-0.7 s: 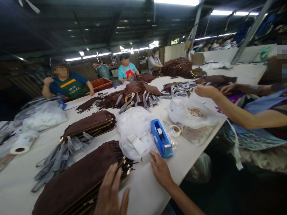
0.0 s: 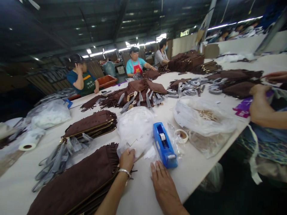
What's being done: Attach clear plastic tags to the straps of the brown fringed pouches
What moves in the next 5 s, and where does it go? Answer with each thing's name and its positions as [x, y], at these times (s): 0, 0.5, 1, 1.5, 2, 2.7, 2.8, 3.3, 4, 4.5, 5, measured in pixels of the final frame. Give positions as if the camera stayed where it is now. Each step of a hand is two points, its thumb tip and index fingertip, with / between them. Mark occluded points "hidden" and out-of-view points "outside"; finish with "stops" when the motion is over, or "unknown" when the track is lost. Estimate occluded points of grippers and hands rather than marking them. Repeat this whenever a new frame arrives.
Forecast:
brown fringed pouch: [75, 179] [75, 179] [75, 179] [75, 179] [75, 179] [75, 186] [79, 183] [75, 186] [66, 196] [70, 201] [66, 202]
small clear plastic sleeve: hidden [135, 153] outside outside outside outside outside outside outside outside outside
left hand: [134, 150]/[134, 154] [136, 159]/[134, 148] outside/[163, 200] outside outside outside outside outside outside outside outside
right hand: [155, 177]/[152, 166] [160, 185]/[156, 174] outside/[165, 207] outside outside outside outside outside outside outside outside

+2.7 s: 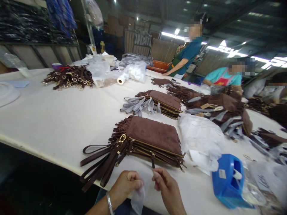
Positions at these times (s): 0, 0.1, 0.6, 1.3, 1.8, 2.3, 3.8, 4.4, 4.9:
brown fringed pouch: [152, 134] [154, 134] [153, 134] [154, 137] [154, 141] stops
small clear plastic sleeve: [138, 197] [134, 194] [128, 164] [111, 195] [109, 202] [107, 206] [130, 180] [134, 172] [135, 167]
left hand: [145, 184]/[141, 189] [141, 180]/[136, 184] [128, 161]/[123, 166] [119, 183]/[114, 186] [117, 193]/[114, 193] [116, 195]/[111, 194] [126, 168]/[136, 171] [131, 166]/[135, 162] [131, 162]/[133, 157]
right hand: [156, 174]/[153, 177] [157, 169]/[155, 172] [141, 149]/[140, 146] [132, 151]/[137, 158] [127, 165]/[132, 170] [126, 165]/[127, 167] [136, 169]/[135, 168] [139, 164]/[138, 167] [140, 161]/[139, 165]

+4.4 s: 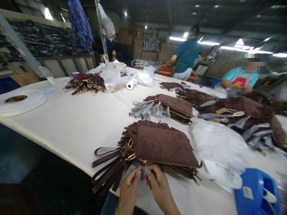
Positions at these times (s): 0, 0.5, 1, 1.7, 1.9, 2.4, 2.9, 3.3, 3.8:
left hand: [140, 172]/[144, 168] [140, 168]/[142, 163] [144, 163]/[147, 162] [143, 163]/[147, 162] [144, 164]/[146, 163] [144, 164]/[144, 165] [145, 165]/[144, 169] stops
right hand: [148, 170]/[147, 174] [150, 167]/[148, 171] [148, 168]/[148, 171] [146, 168]/[146, 167] [148, 167]/[146, 168] [149, 167]/[148, 169] [148, 170]/[147, 170] [149, 170]/[147, 171] [145, 174]/[143, 171]

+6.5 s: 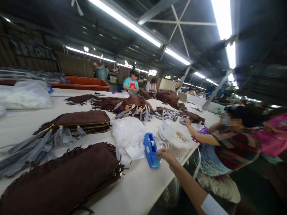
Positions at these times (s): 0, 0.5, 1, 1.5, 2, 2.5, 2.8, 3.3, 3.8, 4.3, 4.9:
brown fringed pouch: hidden hidden [64, 186] [54, 194] [52, 195] [52, 194] [51, 195] [54, 194] [56, 192] [62, 189] [64, 187]
right hand: [157, 150]/[157, 152] [160, 160]/[160, 162] [125, 198]/[128, 203] outside outside outside outside outside outside outside outside

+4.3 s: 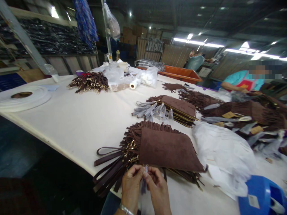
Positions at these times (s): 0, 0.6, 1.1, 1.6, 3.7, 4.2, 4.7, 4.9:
brown fringed pouch: [168, 149] [169, 149] [168, 149] [167, 148] [169, 151] [170, 153] [173, 156] [172, 156]
small clear plastic sleeve: [144, 182] [148, 180] [149, 175] [149, 172] [151, 184] stops
left hand: [145, 168]/[144, 171] [149, 169]/[147, 167] [148, 169]/[149, 169] [148, 171]/[148, 171] [151, 168]/[146, 162] unknown
right hand: [145, 172]/[146, 171] [150, 177]/[149, 169] [151, 177]/[148, 170] [152, 175]/[146, 170] [165, 207]/[162, 194] unknown

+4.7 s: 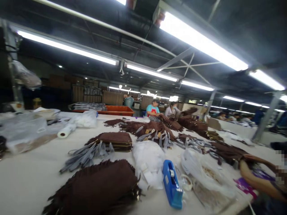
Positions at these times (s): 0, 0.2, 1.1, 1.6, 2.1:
left hand: [103, 173]/[104, 171] [87, 213]/[85, 211] outside outside outside
right hand: [114, 206]/[116, 196] outside outside outside outside

